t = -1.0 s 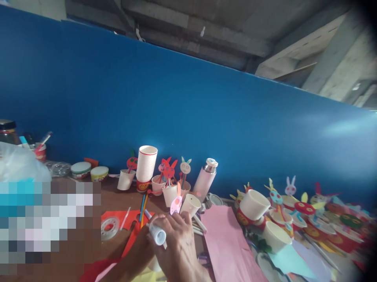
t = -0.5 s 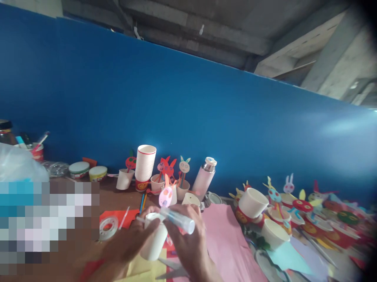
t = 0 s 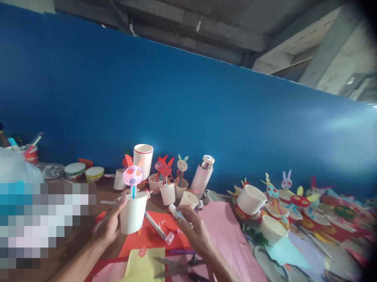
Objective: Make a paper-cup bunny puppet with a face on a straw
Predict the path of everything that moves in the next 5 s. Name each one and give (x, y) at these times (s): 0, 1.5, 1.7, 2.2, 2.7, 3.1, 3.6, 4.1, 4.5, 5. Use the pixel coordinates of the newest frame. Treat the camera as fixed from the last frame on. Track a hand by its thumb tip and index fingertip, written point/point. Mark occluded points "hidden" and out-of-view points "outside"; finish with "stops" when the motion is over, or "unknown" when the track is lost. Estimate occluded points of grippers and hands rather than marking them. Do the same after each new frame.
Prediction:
white paper cup with pink bunny face on a blue straw: (133, 211) (135, 213) (138, 215) (151, 211) (160, 206) stops
white glue stick: hidden (164, 226) (152, 236) (154, 230) (160, 223) (165, 221) (170, 220) (167, 220) (165, 221) (170, 217)
small pink paper paw cutout: (170, 237) (157, 230) (142, 244) (145, 237) (153, 228) (158, 231) (164, 234) (161, 230) (158, 221) (154, 211)
left hand: (127, 195)/(135, 186) (128, 196)/(139, 189) (134, 197)/(144, 191) (141, 203)/(148, 199) (151, 209)/(152, 202) (152, 211)/(152, 204) (152, 207)/(151, 205) (161, 211)/(159, 228) (159, 210)/(160, 224) (156, 208)/(155, 210)

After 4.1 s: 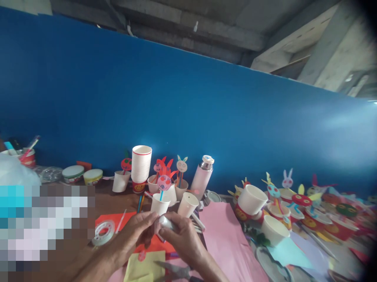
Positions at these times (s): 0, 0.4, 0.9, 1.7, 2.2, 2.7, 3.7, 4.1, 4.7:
white glue stick: (166, 223) (164, 224) (170, 220) (167, 220) (167, 221) (167, 223) (179, 227) (184, 244) (193, 240)
small pink paper paw cutout: (160, 233) (157, 224) (153, 213) (156, 216) (156, 216) (157, 218) (144, 196) (138, 201) (142, 209)
small pink paper paw cutout: (142, 256) (142, 256) (142, 256) (142, 256) (142, 256) (142, 256) (142, 256) (142, 256) (148, 243)
left hand: (160, 213)/(158, 231) (158, 213)/(159, 227) (155, 211)/(154, 213) (159, 213)/(158, 214) (161, 215)/(157, 216) (162, 217)/(158, 219) (147, 198)/(150, 201) (141, 198)/(141, 205) (144, 202)/(144, 212)
right hand: (161, 230)/(157, 227) (159, 232)/(156, 228) (165, 225)/(165, 222) (164, 225)/(167, 221) (166, 228)/(168, 224) (166, 231)/(166, 226) (180, 228)/(181, 230) (189, 235)/(186, 236) (143, 256)/(143, 254)

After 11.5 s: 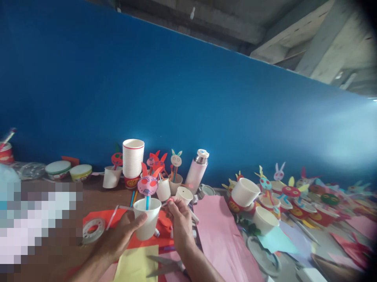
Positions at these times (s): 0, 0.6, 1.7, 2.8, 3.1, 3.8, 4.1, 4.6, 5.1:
white paper cup with pink bunny face on a blue straw: (147, 218) (148, 218) (144, 215) (135, 213) (135, 215) (150, 223) (163, 213) (165, 212) (167, 211)
small pink paper paw cutout: (170, 201) (170, 203) (167, 203) (160, 240) stops
left hand: (148, 211)/(154, 210) (147, 211)/(150, 211) (144, 208)/(149, 205) (136, 206)/(139, 199) (136, 206)/(139, 202) unknown
right hand: (170, 201)/(169, 203) (170, 201)/(170, 204) (169, 204)/(169, 201) (163, 210)/(160, 213) (163, 208)/(162, 214) (149, 226)/(147, 213) (163, 211)/(160, 207) (166, 211)/(165, 206) (166, 210)/(165, 206)

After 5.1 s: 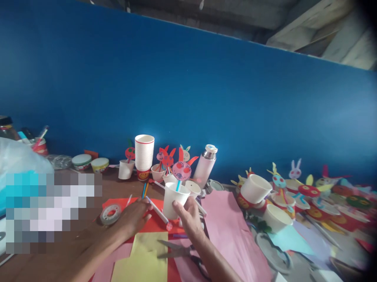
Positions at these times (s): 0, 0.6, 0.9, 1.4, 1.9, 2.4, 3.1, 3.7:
white paper cup with pink bunny face on a blue straw: (176, 201) (175, 201) (175, 201) (172, 203) (169, 206) (167, 208) stops
small pink paper paw cutout: hidden hidden (150, 200) (144, 191) (145, 192) (147, 195) (146, 195) (146, 199)
left hand: (149, 215)/(154, 213) (152, 205)/(151, 209) (152, 199)/(151, 201) (145, 188)/(145, 186) (145, 189)/(145, 192) (148, 191)/(147, 192) (148, 193)/(148, 195) (150, 195)/(147, 198)
right hand: (175, 199)/(174, 196) (174, 201)/(174, 197) (174, 200)/(173, 196) (172, 202)/(170, 196) (170, 204)/(166, 199) (168, 207)/(165, 199) (168, 208)/(164, 201) (165, 209)/(164, 204)

